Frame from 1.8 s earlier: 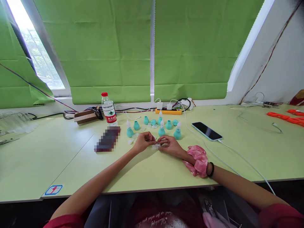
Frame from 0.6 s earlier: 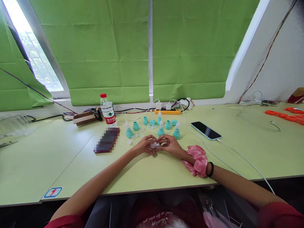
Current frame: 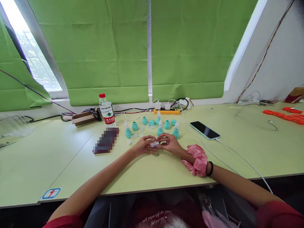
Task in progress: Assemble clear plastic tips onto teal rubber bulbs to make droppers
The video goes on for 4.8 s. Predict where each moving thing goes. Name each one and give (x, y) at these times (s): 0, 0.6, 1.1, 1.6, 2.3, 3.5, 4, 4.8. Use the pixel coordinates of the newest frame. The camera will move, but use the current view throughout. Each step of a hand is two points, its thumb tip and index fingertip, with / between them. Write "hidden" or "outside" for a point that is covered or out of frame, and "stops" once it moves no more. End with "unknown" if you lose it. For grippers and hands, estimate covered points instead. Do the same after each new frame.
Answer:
teal rubber bulb: (173, 122) (173, 122) (173, 122) (169, 131) (163, 143) (165, 144) (165, 142) (167, 145)
clear plastic tip: (155, 144) (155, 145) (152, 142) (151, 138) (155, 136) (156, 142) (157, 141) (158, 140)
left hand: (155, 140)/(155, 140) (156, 142)/(152, 139) (155, 138)/(158, 135) (152, 135)/(156, 134) (156, 139)/(158, 131) (156, 140)/(156, 144) (159, 141)/(156, 148) (157, 138)/(159, 142)
right hand: (157, 149)/(158, 141) (158, 148)/(159, 141) (179, 109)/(180, 105) unknown

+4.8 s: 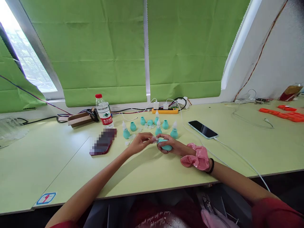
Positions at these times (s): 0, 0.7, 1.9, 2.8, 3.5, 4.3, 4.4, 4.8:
teal rubber bulb: (166, 146) (165, 146) (166, 142) (174, 127) (181, 130) stops
clear plastic tip: (156, 140) (157, 143) (156, 139) (181, 118) (182, 122) stops
left hand: (155, 138)/(157, 142) (144, 137)/(148, 132) (153, 139)/(154, 137) (137, 136)/(140, 133) (134, 137)/(138, 135) (140, 135)/(144, 130) (139, 136)/(144, 128) (139, 138)/(145, 132)
right hand: (161, 144)/(161, 141) (158, 145)/(158, 144) (157, 143)/(157, 141) (178, 122)/(180, 118) (181, 120)/(187, 113) (146, 143)/(147, 135) (145, 141)/(148, 136) (148, 142)/(149, 139)

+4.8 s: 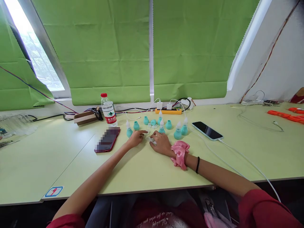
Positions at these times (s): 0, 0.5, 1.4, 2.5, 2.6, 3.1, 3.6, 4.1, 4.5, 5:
teal rubber bulb: (136, 126) (136, 126) (136, 126) (136, 126) (136, 126) (136, 126) (136, 126) (143, 134) (149, 142) (148, 144)
clear plastic tip: (153, 142) (149, 144) (154, 144) (156, 141) (156, 142) (155, 141) (157, 141) (161, 135) (157, 139) (156, 144)
left hand: (141, 137)/(148, 132) (141, 139)/(146, 138) (153, 143)/(155, 137) (152, 142)/(155, 134) (153, 143)/(156, 133) (154, 139)/(155, 142) (154, 135)/(153, 136) (142, 126)/(145, 125) (153, 146)/(153, 140) (155, 148)/(154, 142)
right hand: (151, 142)/(151, 138) (153, 147)/(151, 145) (156, 147)/(154, 144) (157, 145)/(155, 141) (157, 144)/(155, 140) (156, 145)/(154, 140) (157, 144)/(156, 140) (159, 139)/(157, 130) (158, 143)/(158, 138) (159, 146)/(156, 141)

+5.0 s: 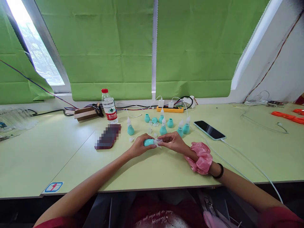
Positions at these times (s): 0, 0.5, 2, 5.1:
teal rubber bulb: (149, 142) (150, 144) (147, 146) (144, 129)
clear plastic tip: (157, 142) (158, 143) (156, 147) (143, 121)
left hand: (156, 146)/(155, 140) (157, 148)/(155, 143) (155, 151)/(153, 149) (145, 147)/(147, 143)
right hand: (160, 144)/(157, 139) (159, 145)/(156, 142) (161, 150)/(159, 150) (159, 157)/(155, 149)

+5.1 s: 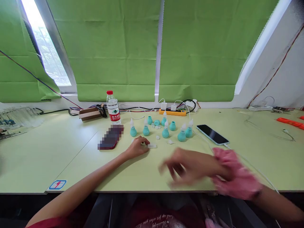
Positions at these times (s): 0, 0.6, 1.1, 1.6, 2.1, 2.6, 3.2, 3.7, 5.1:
teal rubber bulb: (172, 127) (172, 127) (172, 127) (172, 127) (172, 127) (172, 127) (172, 127) (172, 127) (176, 115)
clear plastic tip: (152, 146) (158, 150) (159, 150) (160, 149) (160, 148) (160, 148) (159, 148) (160, 149) (154, 142)
left hand: (148, 149)/(150, 145) (138, 142)/(138, 141) (154, 143)/(155, 143) (157, 149)/(159, 146) (157, 147)/(158, 148) (157, 145)/(157, 146) (156, 148)/(160, 147) (156, 150)/(160, 149) (152, 139)/(157, 140)
right hand: (161, 160)/(158, 151) (160, 153)/(157, 149) (162, 152)/(160, 149) (161, 151)/(159, 150) (161, 151)/(160, 150) (161, 151)/(159, 150) (160, 151)/(160, 150) (160, 151)/(160, 151) (170, 107)/(172, 105)

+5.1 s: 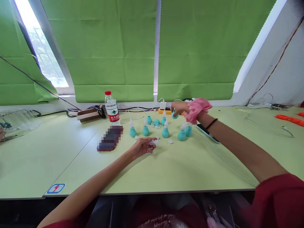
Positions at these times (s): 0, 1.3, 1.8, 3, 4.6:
teal rubber bulb: (175, 115) (165, 149) (167, 150) (167, 147) (173, 127)
clear plastic tip: (154, 142) (156, 145) (158, 148) (157, 144) (174, 118)
left hand: (152, 140)/(156, 140) (158, 147)/(160, 145) (159, 150)/(161, 144) (152, 144)/(153, 140) (158, 138)/(158, 136)
right hand: (169, 107)/(171, 105) (164, 151)/(165, 151) (160, 157)/(161, 156) (161, 149)/(161, 149) (171, 122)/(173, 120)

